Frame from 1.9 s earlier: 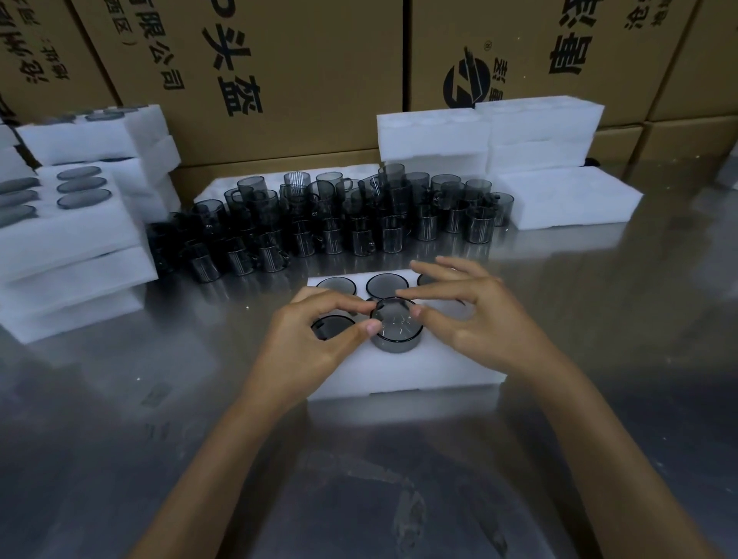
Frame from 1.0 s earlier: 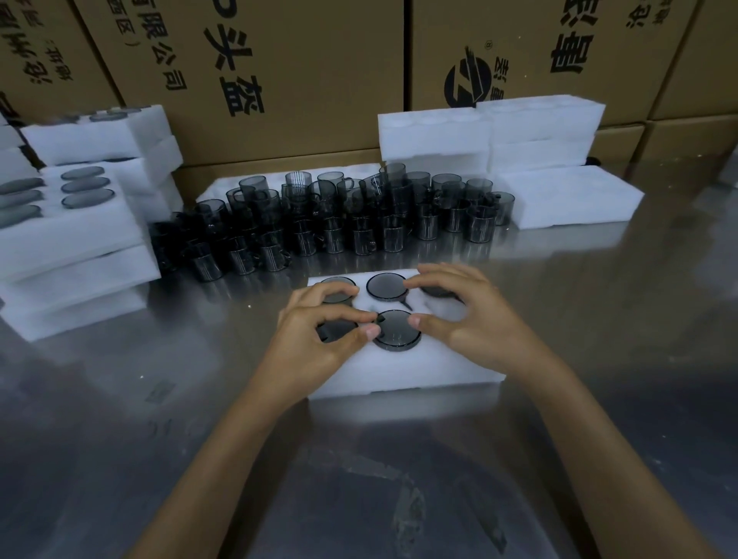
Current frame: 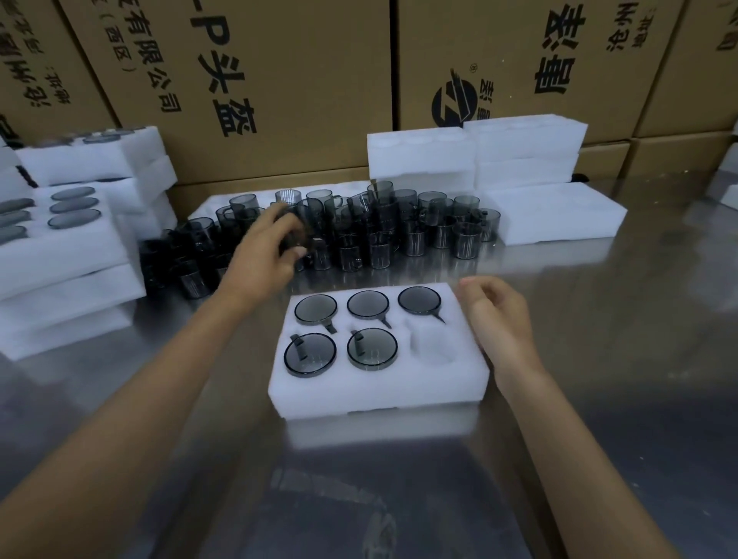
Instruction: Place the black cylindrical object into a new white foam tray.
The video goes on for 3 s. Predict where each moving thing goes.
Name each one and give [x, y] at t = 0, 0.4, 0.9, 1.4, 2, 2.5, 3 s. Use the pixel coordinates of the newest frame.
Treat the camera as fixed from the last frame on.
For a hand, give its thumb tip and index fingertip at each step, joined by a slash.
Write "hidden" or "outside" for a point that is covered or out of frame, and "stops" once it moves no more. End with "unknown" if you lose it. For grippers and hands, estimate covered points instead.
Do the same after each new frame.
smoky black glass cup: [293, 240] [429, 274] [418, 294] [433, 326] [435, 341] stops
left hand: [303, 250]/[301, 239] [412, 302]/[420, 288] [401, 297]/[404, 262] [407, 304]/[412, 291] [414, 320]/[423, 313] [423, 338]/[418, 320] [414, 328]/[415, 310]
right hand: [463, 284]/[455, 284] [426, 303]/[423, 247] [394, 319]/[430, 270] [391, 345]/[440, 314] [446, 316]/[453, 331] [443, 327]/[451, 319] [442, 320]/[428, 333]

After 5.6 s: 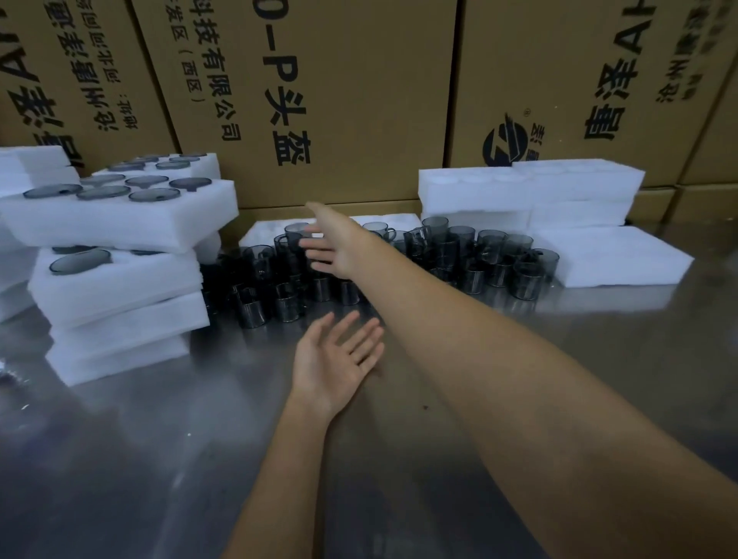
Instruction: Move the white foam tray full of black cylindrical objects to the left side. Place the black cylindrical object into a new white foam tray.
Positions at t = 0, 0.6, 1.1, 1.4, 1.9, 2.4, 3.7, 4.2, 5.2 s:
white foam tray: [611, 255] [611, 255] [630, 246] [670, 260] [524, 363] [496, 382] [529, 410] stops
smoky black glass cup: [491, 244] [491, 244] [491, 244] [491, 244] [491, 244] [492, 247] [466, 335] [450, 339] [440, 339]
left hand: [337, 317]/[359, 317] [465, 336]/[467, 328] [467, 316]/[463, 314] [455, 300]/[456, 307] [385, 317]/[397, 313] [417, 335]/[409, 309] [432, 353]/[425, 322] [469, 364]/[449, 305] [460, 366]/[435, 311]
right hand: [308, 208]/[301, 233] [589, 267]/[583, 265] [596, 273]/[599, 261] [614, 267]/[614, 254] [449, 384]/[452, 364] [494, 265]/[493, 247] [486, 353]/[495, 345] [488, 350]/[475, 302] [489, 357]/[463, 313]

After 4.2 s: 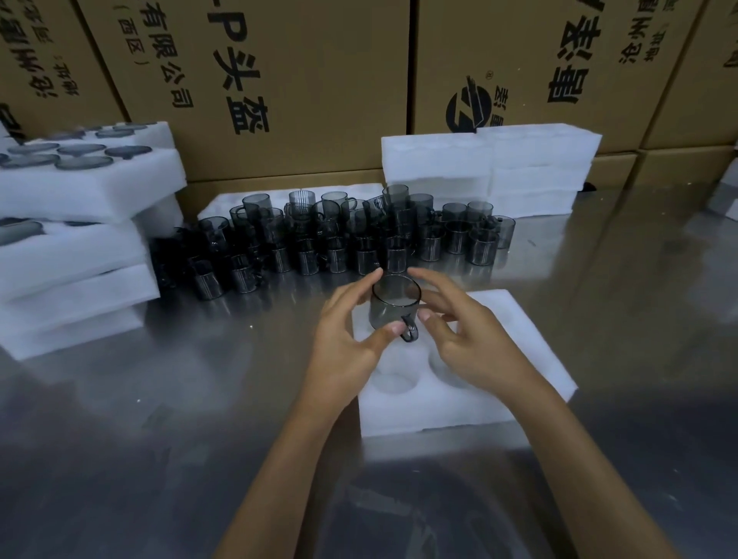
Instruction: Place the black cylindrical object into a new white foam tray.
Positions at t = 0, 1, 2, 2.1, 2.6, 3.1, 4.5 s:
white foam tray: [459, 364] [459, 364] [459, 364] [459, 364] [459, 364] [406, 354] [405, 357]
smoky black glass cup: [394, 303] [384, 303] [388, 313] [388, 314] [385, 318] [347, 309] [350, 309]
left hand: [402, 324]/[383, 267] [395, 327]/[371, 274] [368, 304]/[374, 294] [370, 309]/[375, 298] [373, 321]/[374, 309] [337, 311]/[329, 282] [362, 303]/[359, 263]
right hand: [421, 310]/[409, 264] [425, 317]/[399, 276] [444, 326]/[401, 293] [442, 326]/[398, 295] [425, 318]/[391, 310] [383, 302]/[361, 298] [419, 308]/[422, 284]

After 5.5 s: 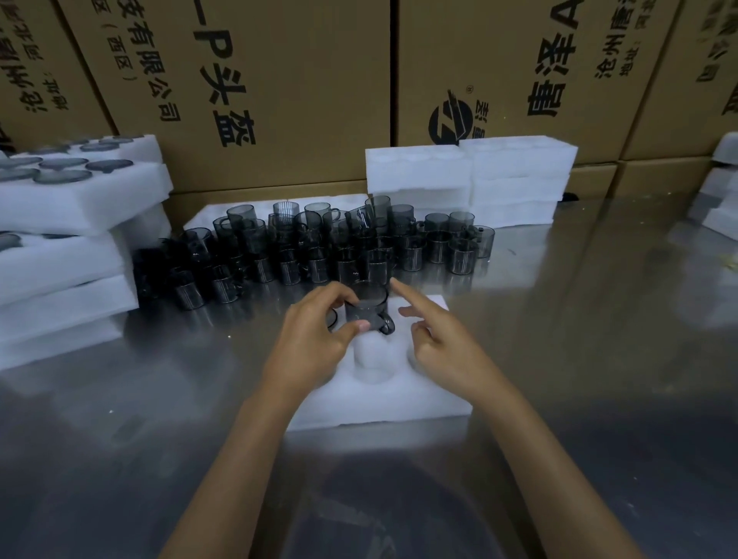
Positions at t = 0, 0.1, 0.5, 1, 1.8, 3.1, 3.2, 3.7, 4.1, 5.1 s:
smoky black glass cup: [401, 220] [401, 220] [401, 220] [401, 220] [401, 220] [401, 220] [401, 220] [400, 219] [400, 217] [417, 290]
left hand: [369, 322]/[358, 304] [368, 326]/[360, 306] [365, 313]/[351, 273] [357, 313]/[351, 288] [352, 314]/[352, 292] [359, 297]/[347, 308] [359, 294]/[349, 303] [357, 291]/[347, 300] [353, 292]/[345, 299] [414, 315]/[410, 256]
right hand: [419, 328]/[390, 277] [419, 328]/[387, 284] [419, 328]/[386, 291] [417, 330]/[384, 298] [420, 333]/[390, 303] [410, 261]/[397, 248] [412, 246]/[410, 235] [409, 218]/[420, 226] [410, 227]/[416, 233] [429, 315]/[424, 317]

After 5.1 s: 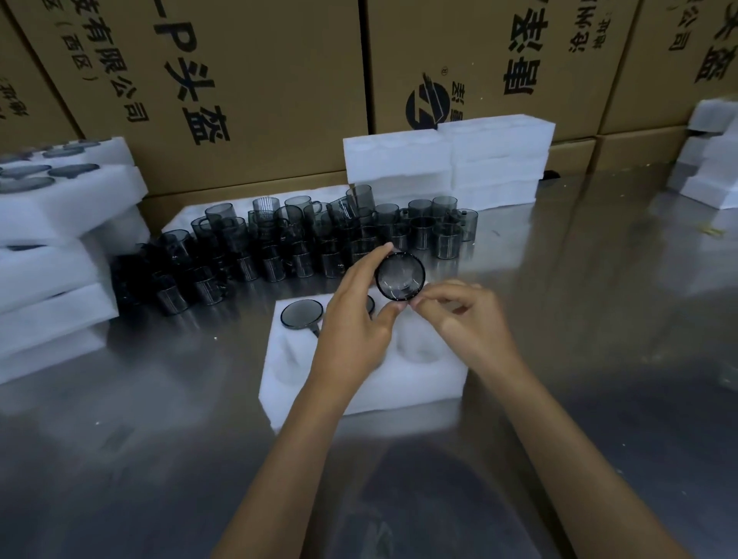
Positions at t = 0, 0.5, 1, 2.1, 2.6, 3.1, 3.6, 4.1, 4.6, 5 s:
smoky black glass cup: [400, 277] [404, 288] [407, 292] [405, 301] stops
smoky black glass cup: [291, 220] [291, 220] [291, 220] [291, 220] [291, 220] [294, 220] [286, 215] [385, 270] [419, 312] [420, 328]
left hand: [399, 302]/[391, 243] [410, 302]/[384, 262] [405, 296]/[382, 259] [393, 301]/[384, 282] [357, 262]/[365, 259] [292, 234]/[286, 219] [276, 223]/[277, 217] [357, 281]/[365, 273] [382, 313]/[395, 280] [393, 317]/[404, 300]
right hand: [414, 301]/[408, 303] [430, 296]/[431, 281] [435, 301]/[420, 284] [421, 307]/[406, 288] [447, 287]/[439, 275] [449, 276]/[441, 292] [446, 276]/[437, 290] [407, 286]/[410, 243] [395, 345]/[419, 290] [398, 355]/[419, 313]

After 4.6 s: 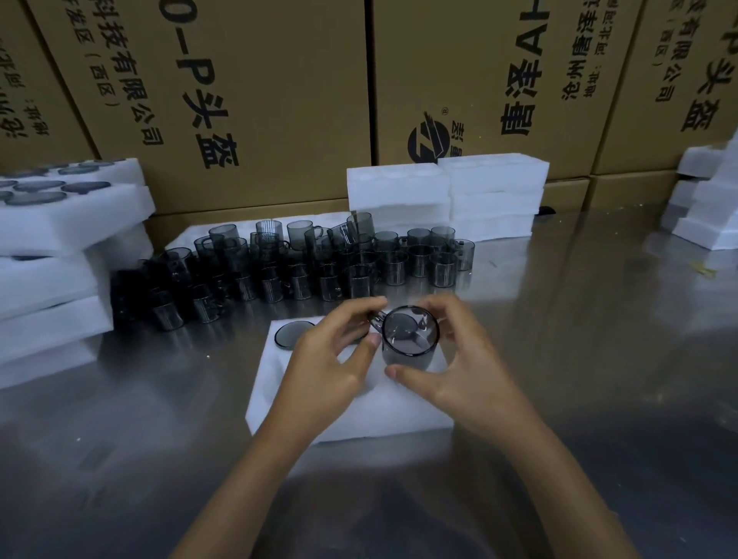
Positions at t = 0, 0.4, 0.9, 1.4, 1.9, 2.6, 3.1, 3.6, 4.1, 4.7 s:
smoky black glass cup: [409, 337] [410, 353] [409, 358] [410, 360] [414, 363] [411, 364] [410, 365] [410, 365] [411, 369] [412, 359]
left hand: [374, 336]/[388, 305] [384, 341]/[396, 324] [387, 346]/[397, 329] [388, 350]/[399, 330] [407, 367]/[393, 307] [401, 365]/[370, 281] [395, 358]/[370, 280] [389, 344]/[377, 283] [386, 350]/[393, 297] [386, 341]/[387, 299]
right hand: [385, 370]/[411, 315] [388, 380]/[411, 338] [426, 329]/[421, 331] [424, 334]/[419, 318] [430, 345]/[424, 324] [425, 348]/[424, 321] [424, 351]/[427, 318] [419, 345]/[430, 318] [421, 346]/[428, 320] [437, 323]/[432, 316]

